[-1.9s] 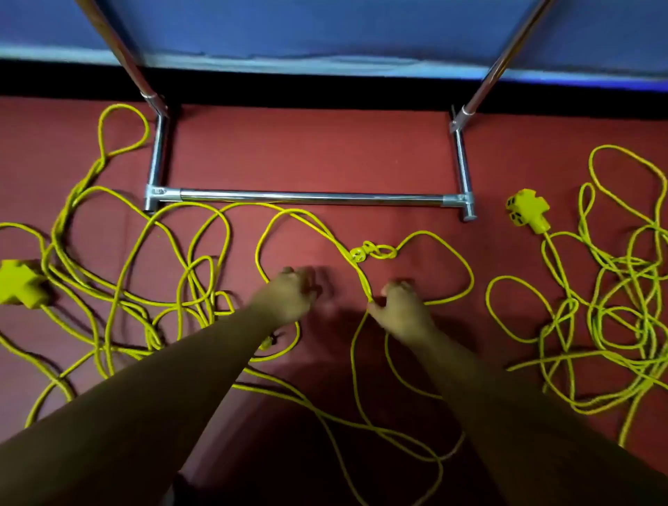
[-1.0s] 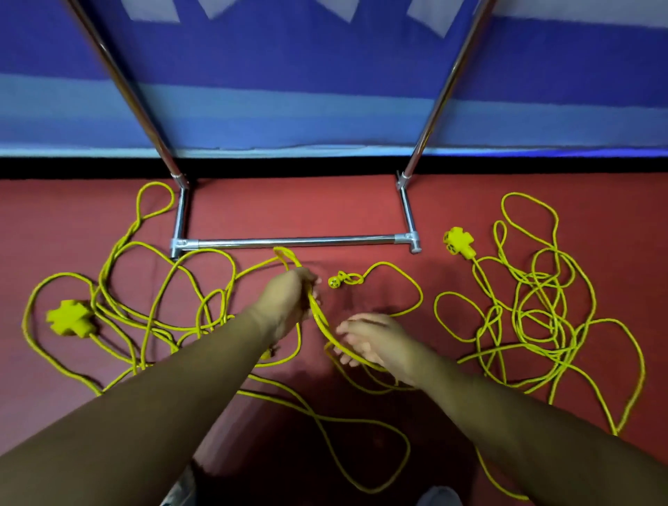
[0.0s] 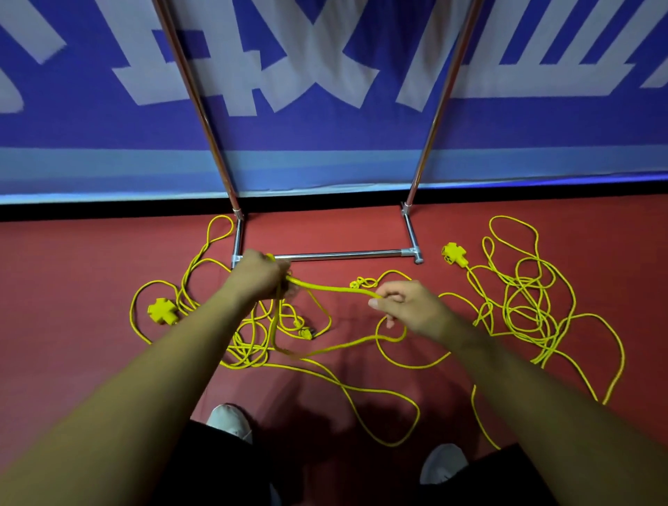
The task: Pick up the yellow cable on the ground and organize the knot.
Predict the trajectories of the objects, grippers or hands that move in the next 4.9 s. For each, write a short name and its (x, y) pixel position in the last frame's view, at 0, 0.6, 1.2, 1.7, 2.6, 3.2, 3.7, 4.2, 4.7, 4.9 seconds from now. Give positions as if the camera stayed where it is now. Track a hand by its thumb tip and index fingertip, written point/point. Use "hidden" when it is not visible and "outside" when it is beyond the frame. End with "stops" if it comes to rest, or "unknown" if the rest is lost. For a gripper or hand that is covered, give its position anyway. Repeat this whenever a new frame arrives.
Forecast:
yellow extension cable: (313, 287) (330, 297) (335, 283) (314, 300) (342, 232) (326, 157) (318, 225) (337, 184) (304, 239) (308, 230)
left hand: (286, 264)/(285, 274) (337, 313)/(332, 299) (329, 286)/(328, 285) (302, 293)/(304, 283) (323, 230)/(311, 217) (242, 231)/(243, 223) (298, 226)/(298, 226) (284, 233)/(280, 225) (303, 262)/(294, 265) (270, 271)/(269, 274)
right hand: (371, 303)/(377, 308) (345, 273)/(340, 282) (356, 290)/(353, 274) (378, 272)/(371, 273) (343, 259)/(342, 249) (383, 252)/(396, 247) (324, 233)/(326, 248) (372, 284)/(390, 271) (324, 226)/(323, 238) (361, 197)/(353, 210)

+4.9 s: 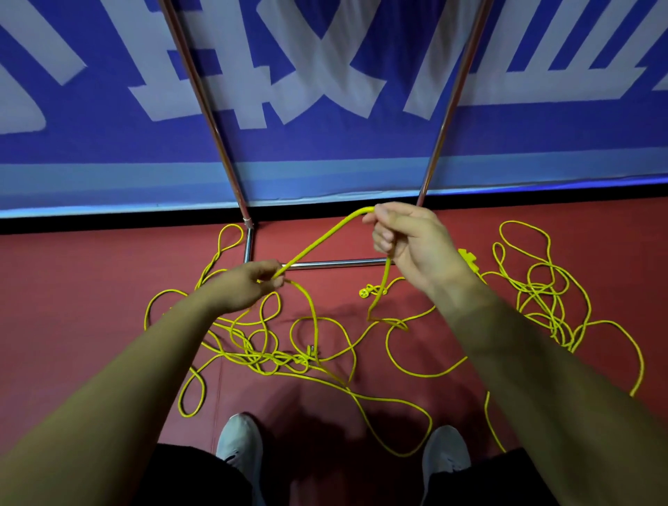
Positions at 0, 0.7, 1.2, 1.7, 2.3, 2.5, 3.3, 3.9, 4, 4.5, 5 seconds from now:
yellow extension cable: (318, 242) (310, 250) (315, 193) (299, 252) (306, 252) (292, 261) (304, 234) (300, 258) (300, 253) (300, 260) (298, 225)
left hand: (281, 283)/(281, 286) (304, 285)/(295, 286) (265, 218)/(261, 218) (304, 304)/(289, 301) (286, 254)/(276, 257) (293, 272)/(284, 272) (271, 265)/(272, 253) (292, 282)/(296, 279) (281, 278)/(287, 275) (293, 260)/(294, 258) (292, 231)/(281, 213)
right hand: (372, 212)/(364, 224) (339, 235)/(339, 254) (384, 278)/(385, 274) (333, 237)/(327, 250) (333, 289)/(324, 256) (306, 268)/(303, 279) (359, 265)/(360, 252) (332, 242)/(328, 250) (333, 245)/(332, 253) (315, 260)/(313, 263) (335, 229)/(324, 244)

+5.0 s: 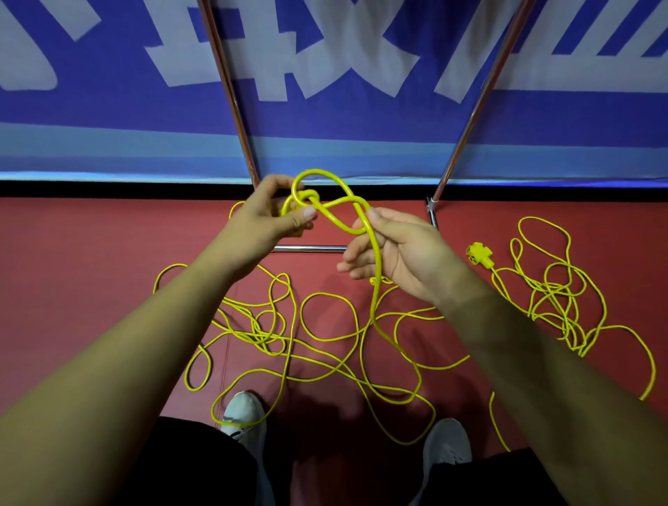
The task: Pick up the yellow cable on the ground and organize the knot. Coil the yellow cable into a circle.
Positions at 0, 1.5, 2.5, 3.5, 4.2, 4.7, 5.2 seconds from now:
yellow extension cable: (326, 207) (336, 234) (328, 211) (343, 276) (311, 289) (360, 278) (354, 235)
left hand: (319, 213)/(307, 193) (317, 215)/(328, 193) (305, 224)/(304, 238) (315, 228)/(313, 234) (295, 224)/(307, 231) (351, 251)/(350, 252) (346, 240)/(336, 214)
right hand: (365, 214)/(353, 229) (362, 219)/(353, 225) (377, 227)/(368, 235) (360, 242)/(366, 221) (351, 279)/(343, 283) (385, 208)/(363, 224) (363, 226)/(365, 240)

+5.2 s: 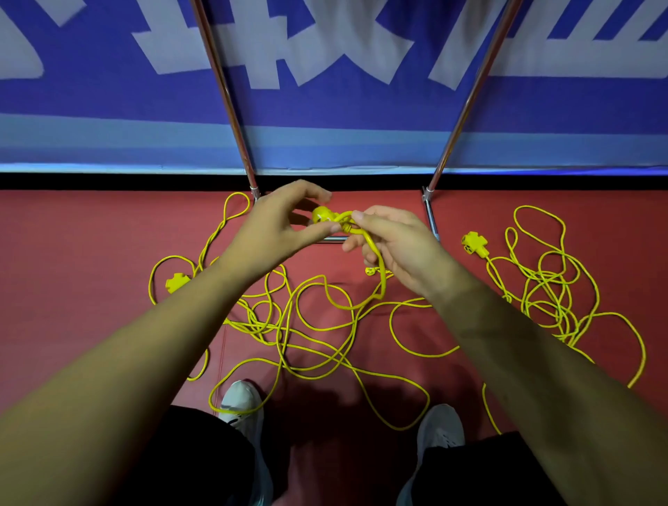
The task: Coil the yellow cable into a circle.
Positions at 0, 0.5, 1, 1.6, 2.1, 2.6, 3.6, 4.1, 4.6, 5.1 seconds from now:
yellow extension cable: (344, 222) (334, 214) (335, 216) (332, 221) (332, 235) (330, 232) (336, 208) (339, 219) (328, 178) (303, 230)
left hand: (337, 228)/(326, 202) (315, 206)/(317, 199) (312, 204)/(313, 202) (310, 206)/(319, 202) (312, 209)/(319, 208) (306, 213)/(313, 209) (299, 196)/(305, 208) (319, 230)/(329, 242) (283, 195)/(309, 219) (300, 228)/(317, 219)
right hand: (353, 214)/(355, 227) (343, 216)/(352, 221) (346, 240)/(361, 228) (349, 227)/(355, 224) (348, 249)/(343, 244) (355, 227)/(349, 222) (359, 231)/(356, 231) (360, 222)/(361, 221) (388, 216)/(377, 224) (391, 201)/(377, 206)

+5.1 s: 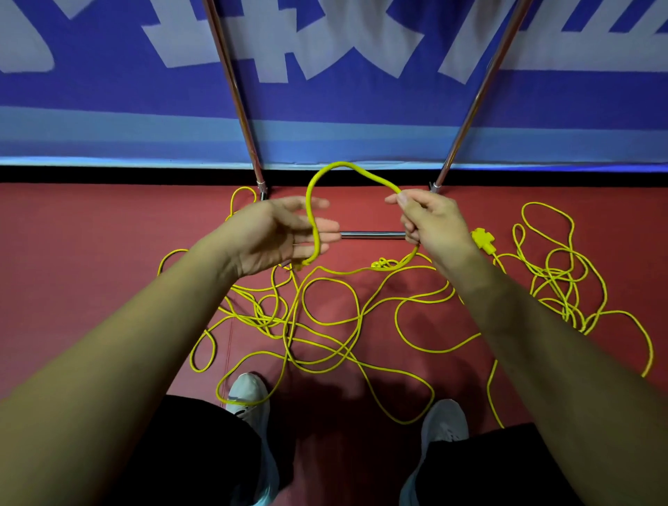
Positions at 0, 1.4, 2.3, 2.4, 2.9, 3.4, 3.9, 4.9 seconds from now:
yellow extension cable: (313, 224) (327, 188) (328, 217) (345, 204) (339, 186) (322, 216) (334, 177) (340, 250)
left hand: (310, 222)/(327, 213) (273, 157)/(276, 171) (329, 206)/(351, 236) (337, 213)/(363, 233) (303, 169)/(302, 185) (278, 148)/(285, 158) (281, 159)/(293, 173) (306, 190)/(319, 206)
right hand: (401, 196)/(387, 201) (376, 242)/(382, 251) (382, 202)/(370, 196) (379, 204)/(368, 198) (366, 247)/(362, 253) (316, 304)/(306, 301) (376, 228)/(369, 237) (403, 248)/(395, 254)

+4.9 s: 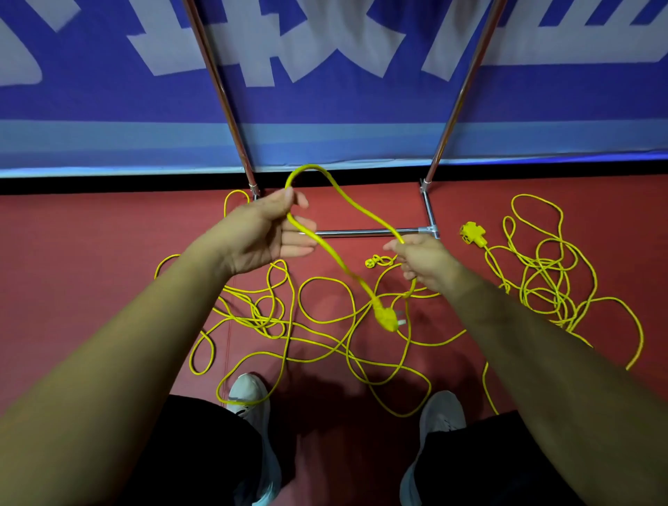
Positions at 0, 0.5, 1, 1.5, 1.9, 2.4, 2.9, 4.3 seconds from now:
yellow extension cable: (329, 248) (303, 258) (303, 256) (318, 229) (327, 244) (322, 258) (315, 244) (315, 255)
left hand: (292, 192)/(305, 206) (258, 159)/(271, 172) (273, 175)/(288, 182) (327, 255)/(317, 239) (313, 207)/(316, 220) (319, 221)/(311, 215) (275, 180)/(298, 185) (305, 237)/(337, 243)
right hand: (391, 244)/(385, 250) (330, 291)/(320, 298) (337, 270)/(320, 263) (341, 225)/(334, 222) (338, 211)/(343, 209) (343, 223)/(336, 226) (352, 236)/(356, 239) (370, 224)/(370, 225)

